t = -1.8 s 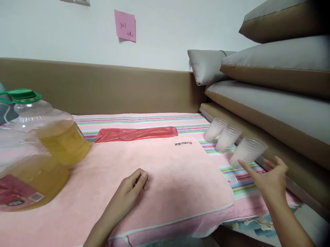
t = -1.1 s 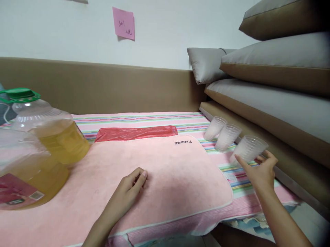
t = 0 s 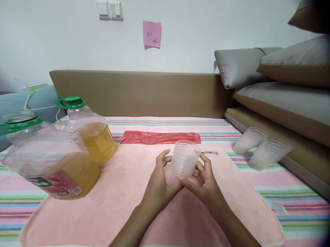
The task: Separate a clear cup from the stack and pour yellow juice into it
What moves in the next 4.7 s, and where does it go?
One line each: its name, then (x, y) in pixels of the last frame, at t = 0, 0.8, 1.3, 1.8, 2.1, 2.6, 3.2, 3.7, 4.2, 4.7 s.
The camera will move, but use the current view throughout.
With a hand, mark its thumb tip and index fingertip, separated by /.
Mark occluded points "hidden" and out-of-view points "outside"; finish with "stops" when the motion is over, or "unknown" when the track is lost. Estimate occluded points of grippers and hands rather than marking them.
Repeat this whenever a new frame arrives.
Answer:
stack of clear plastic cups: (185, 161) (193, 170) (192, 174) (188, 175) (181, 173) (149, 148) (149, 147) (163, 152) (182, 161) (327, 154)
single clear plastic cup: hidden hidden hidden hidden (205, 162) (191, 175) (182, 177) (178, 178) stops
left hand: (186, 179)/(168, 152) (181, 185)/(184, 162) (177, 187)/(189, 168) (174, 186)/(189, 170) (171, 183)/(184, 167) (159, 160)/(131, 140) (161, 161)/(131, 142) (172, 171)/(142, 144) (180, 182)/(167, 156) (154, 163)/(151, 161)
right hand: (180, 178)/(194, 152) (204, 177)/(220, 147) (202, 180)/(215, 148) (200, 182)/(213, 150) (226, 168)/(242, 145) (188, 181)/(201, 153) (176, 183)/(185, 157) (182, 174)/(195, 147) (176, 184)/(192, 147) (278, 170)/outside

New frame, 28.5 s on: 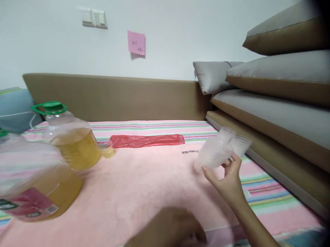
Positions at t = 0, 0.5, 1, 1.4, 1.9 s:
stack of clear plastic cups: (214, 152) (168, 168) (166, 168) (163, 169) (161, 170)
left hand: (201, 218)/(199, 219) (154, 177)/(142, 147) (163, 180)/(150, 155) (168, 177)/(153, 153) (167, 179)/(152, 151)
right hand: (204, 167)/(225, 151) (164, 180)/(177, 156) (167, 179)/(177, 158) stops

